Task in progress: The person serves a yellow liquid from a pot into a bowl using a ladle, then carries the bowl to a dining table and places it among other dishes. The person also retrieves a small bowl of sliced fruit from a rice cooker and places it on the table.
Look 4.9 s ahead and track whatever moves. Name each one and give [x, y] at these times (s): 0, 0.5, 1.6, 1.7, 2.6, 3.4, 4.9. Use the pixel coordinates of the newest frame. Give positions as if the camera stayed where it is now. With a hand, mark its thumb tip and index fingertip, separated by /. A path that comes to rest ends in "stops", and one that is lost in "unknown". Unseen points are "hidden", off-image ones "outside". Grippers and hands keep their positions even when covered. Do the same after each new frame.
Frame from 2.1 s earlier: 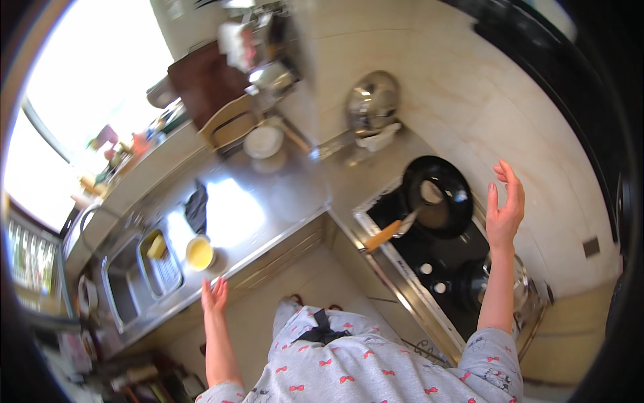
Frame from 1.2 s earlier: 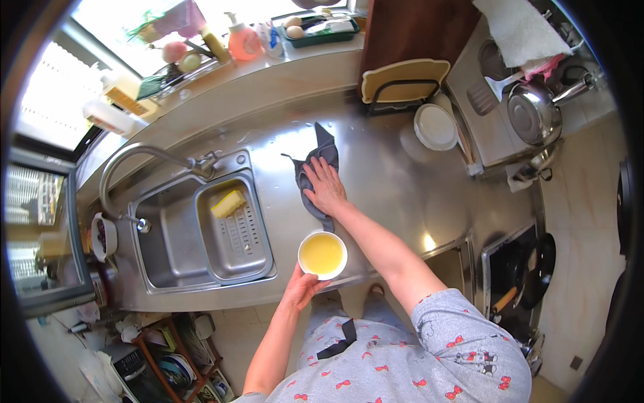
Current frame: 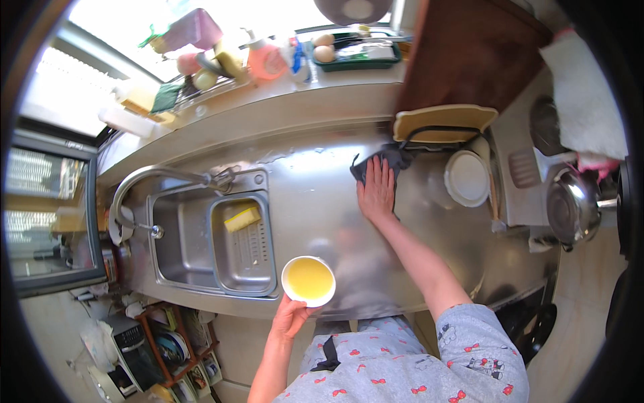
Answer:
small white bowl of yellow porridge: [308, 281] [286, 288] [301, 265] [302, 264] [323, 235] [329, 191] [330, 192]
dark gray dishcloth: [380, 165] [307, 169] [364, 145] [365, 147] [416, 198] [328, 260] [187, 298]
left hand: [306, 303]/[302, 279] [289, 311]/[283, 288] [299, 292]/[294, 267] [300, 290]/[295, 266] [315, 259]/[313, 238] [326, 212]/[322, 202] [187, 339]/[189, 327]
right hand: [360, 183]/[373, 161] [286, 178]/[276, 160] [358, 144]/[380, 134] [356, 148]/[375, 133] [414, 219]/[420, 198] [318, 287]/[313, 264] [209, 305]/[194, 305]

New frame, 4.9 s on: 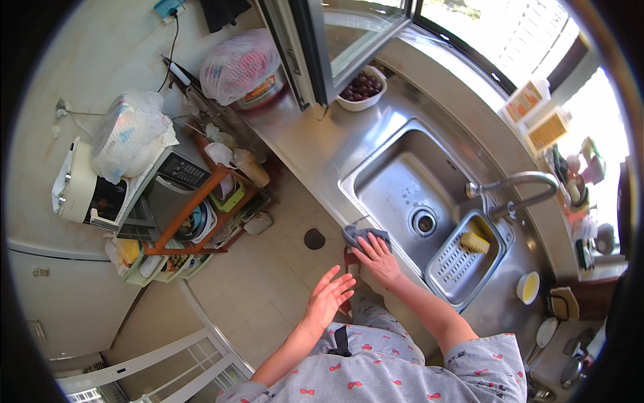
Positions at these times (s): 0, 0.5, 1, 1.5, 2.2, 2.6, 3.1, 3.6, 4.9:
dark gray dishcloth: [365, 238] [316, 152] [409, 102] [447, 128] [362, 128] stops
small empty white bowl: [546, 331] [546, 331] [546, 331] [546, 331] [546, 331] [546, 331] [543, 328] [543, 338] [532, 252]
left hand: [337, 282]/[339, 267] [309, 227]/[310, 216] [310, 209]/[312, 201] [263, 260]/[267, 249] [318, 265]/[328, 251] [425, 294]/[426, 278] [492, 318]/[488, 302] [514, 327]/[511, 313] [510, 260]/[528, 238]
right hand: [369, 263]/[355, 248] [318, 178]/[310, 162] [409, 119]/[411, 105] [453, 137]/[455, 142] [437, 303]/[432, 305] [527, 338]/[525, 341] [536, 338]/[534, 342] [532, 347]/[534, 348] unknown

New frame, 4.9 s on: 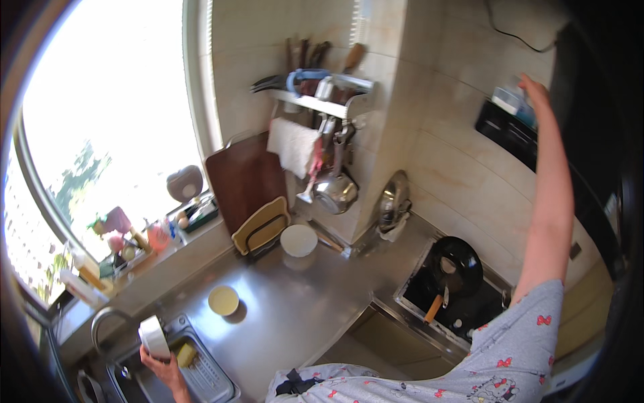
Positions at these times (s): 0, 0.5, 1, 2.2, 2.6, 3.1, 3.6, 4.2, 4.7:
small empty white bowl: [154, 339] [174, 320] [209, 317] [218, 335] [241, 343] [245, 342] [254, 345] [244, 359] [245, 360]
large white bowl: [299, 241] [299, 241] [299, 241] [299, 241] [299, 241] [299, 241] [299, 241] [299, 241] [305, 252]
white paper tissue: hidden hidden [376, 129] [243, 351] [243, 337] [266, 361] [269, 365] [280, 295] [280, 295]
left hand: [169, 355]/[142, 344] [187, 337]/[164, 333] [213, 333]/[208, 325] [234, 351]/[218, 345] [246, 353]/[245, 351] [253, 358]/[247, 354] [258, 361]/[254, 357] [251, 380]/[242, 373] [260, 382]/[262, 384]

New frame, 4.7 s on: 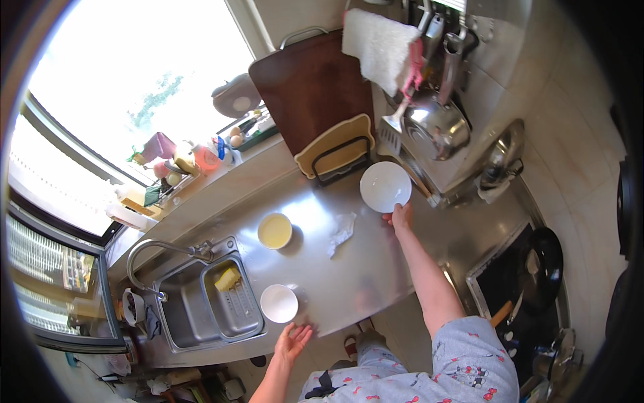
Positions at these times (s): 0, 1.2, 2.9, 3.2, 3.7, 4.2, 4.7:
large white bowl: [385, 187] [308, 347] [535, 402] outside outside [546, 397] [553, 393]
glass pot lid: hidden [565, 366] [514, 398] [510, 398] outside stops
steel ladle: hidden hidden [540, 353] [540, 353] [543, 354] [549, 361] [549, 363]
left hand: [292, 323]/[296, 323] [287, 348]/[292, 317] [506, 392]/[507, 376] [507, 393]/[509, 379] [516, 392]/[517, 376] [520, 386]/[521, 369] [526, 383]/[528, 365]
right hand: [398, 204]/[397, 200] [541, 355]/[545, 352] [513, 391]/[517, 389] [509, 392]/[513, 391] [550, 369]/[553, 365] [547, 383]/[554, 378] [555, 381]/[558, 376]

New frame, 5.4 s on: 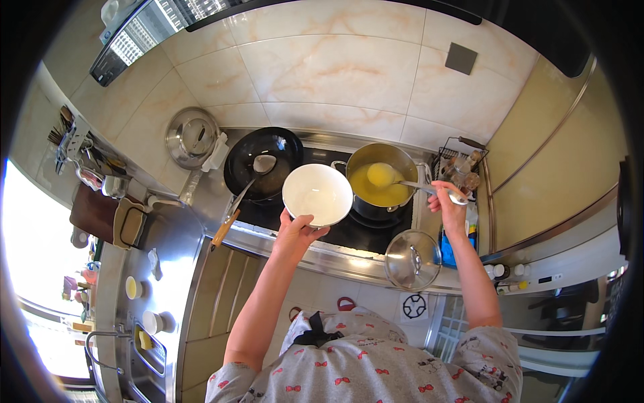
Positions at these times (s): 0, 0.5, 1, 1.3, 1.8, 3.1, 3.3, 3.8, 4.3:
large white bowl: [317, 195] [350, 182] [352, 183] [345, 182] [327, 187] [325, 188] [335, 183] [364, 178] [361, 176]
steel ladle: [411, 183] [421, 164] [387, 195] [408, 166] [417, 185] [411, 175] [422, 159] [422, 167] [406, 181]
left hand: [311, 217]/[299, 200] [345, 198]/[330, 186] [342, 200]/[332, 186] [337, 201]/[328, 188] [318, 209]/[312, 193] [317, 207]/[310, 194] [326, 201]/[318, 188] [357, 192]/[349, 180] [350, 192]/[345, 180]
right hand: [439, 186]/[434, 184] [468, 165]/[457, 163] [421, 240]/[418, 227] [462, 190]/[453, 179] [419, 200]/[418, 188] [448, 172]/[442, 171] [464, 153]/[456, 153] [463, 167]/[455, 162] [439, 216]/[443, 194]

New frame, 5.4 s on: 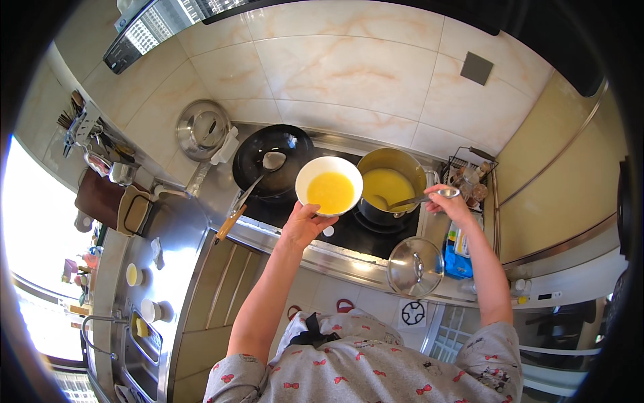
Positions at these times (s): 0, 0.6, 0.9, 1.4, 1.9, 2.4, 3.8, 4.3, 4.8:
large white bowl: [329, 186] [333, 188] [339, 186] [364, 183] [371, 182] [352, 179] [336, 185] [336, 187] [332, 189]
steel ladle: [411, 200] [414, 189] [425, 174] [440, 157] [420, 182] [435, 175] [418, 198] [419, 194] [410, 190]
left hand: [318, 207]/[316, 191] [322, 207]/[319, 191] [328, 206]/[325, 191] [353, 197]/[349, 186] [359, 197]/[357, 184] [341, 198]/[337, 182] [326, 205]/[322, 188] [326, 209]/[323, 191] [322, 210]/[320, 193]
right hand: [433, 195]/[427, 193] [443, 189]/[437, 186] [466, 170]/[458, 169] [493, 150]/[480, 151] [452, 227]/[452, 207] [461, 199]/[461, 184] [423, 199]/[428, 196] [437, 190]/[434, 192] [423, 191]/[422, 190]

